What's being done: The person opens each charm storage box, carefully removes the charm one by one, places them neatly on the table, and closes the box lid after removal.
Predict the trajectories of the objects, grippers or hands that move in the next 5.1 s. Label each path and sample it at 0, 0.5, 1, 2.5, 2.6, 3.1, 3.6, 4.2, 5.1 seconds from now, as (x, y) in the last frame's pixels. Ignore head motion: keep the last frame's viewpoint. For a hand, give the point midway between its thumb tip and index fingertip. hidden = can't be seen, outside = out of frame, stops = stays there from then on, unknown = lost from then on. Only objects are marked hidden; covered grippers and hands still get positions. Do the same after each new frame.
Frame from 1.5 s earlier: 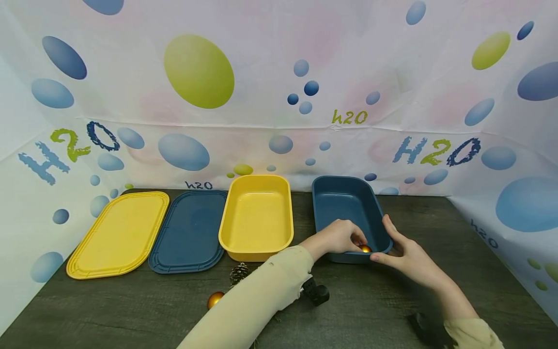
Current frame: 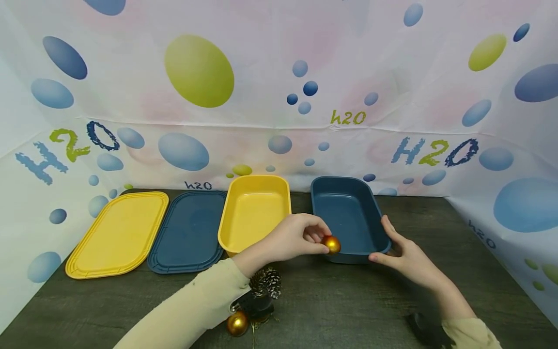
gold ball ornament: (331, 244) (299, 292) (289, 311) (290, 306) stops
left hand: (330, 247) (298, 293) (290, 314) (275, 282) (267, 275) (218, 255) (169, 249) (148, 252) (143, 255)
right hand: (377, 235) (377, 235) (377, 235) (377, 235) (376, 234) (363, 239) (309, 240) (289, 234) (283, 236)

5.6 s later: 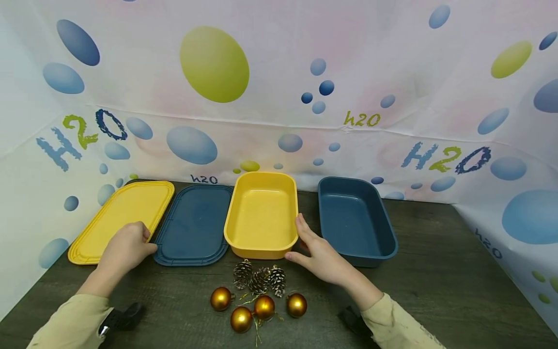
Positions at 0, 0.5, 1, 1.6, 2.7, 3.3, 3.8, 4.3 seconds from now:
yellow box lid: (123, 221) (141, 210) (147, 200) (148, 195) (182, 183) (221, 195) (252, 208) (258, 211)
left hand: (147, 247) (141, 236) (132, 217) (119, 202) (136, 188) (174, 201) (205, 211) (212, 220)

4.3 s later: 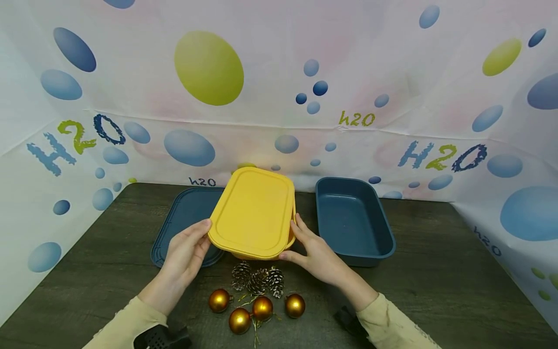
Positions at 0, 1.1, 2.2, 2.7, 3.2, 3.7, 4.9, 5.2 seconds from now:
left hand: (210, 222) (221, 229) (223, 228) (223, 227) (224, 228) (224, 231) (212, 253) (211, 261)
right hand: (284, 236) (292, 231) (291, 233) (290, 231) (290, 231) (291, 233) (321, 231) (356, 229)

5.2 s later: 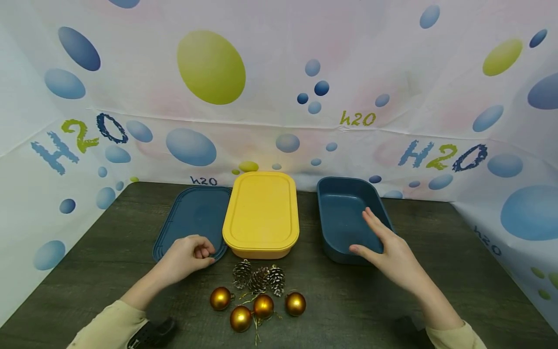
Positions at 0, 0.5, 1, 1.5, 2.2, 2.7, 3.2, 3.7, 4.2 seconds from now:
dark blue box lid: (194, 224) (194, 224) (194, 224) (191, 218) (189, 189) (173, 192) (173, 199) (184, 190) (222, 190)
left hand: (213, 260) (215, 262) (215, 262) (202, 250) (176, 205) (144, 196) (134, 200) (136, 197) (172, 197)
right hand: (356, 228) (383, 235) (381, 239) (379, 238) stops

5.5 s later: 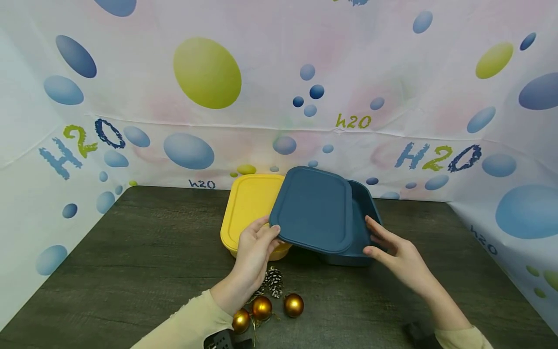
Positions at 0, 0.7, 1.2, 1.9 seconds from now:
dark blue box lid: (313, 209) (342, 212) (350, 215) hidden
left hand: (274, 221) (309, 228) (320, 238) unknown
right hand: (367, 232) (382, 224) (388, 223) unknown

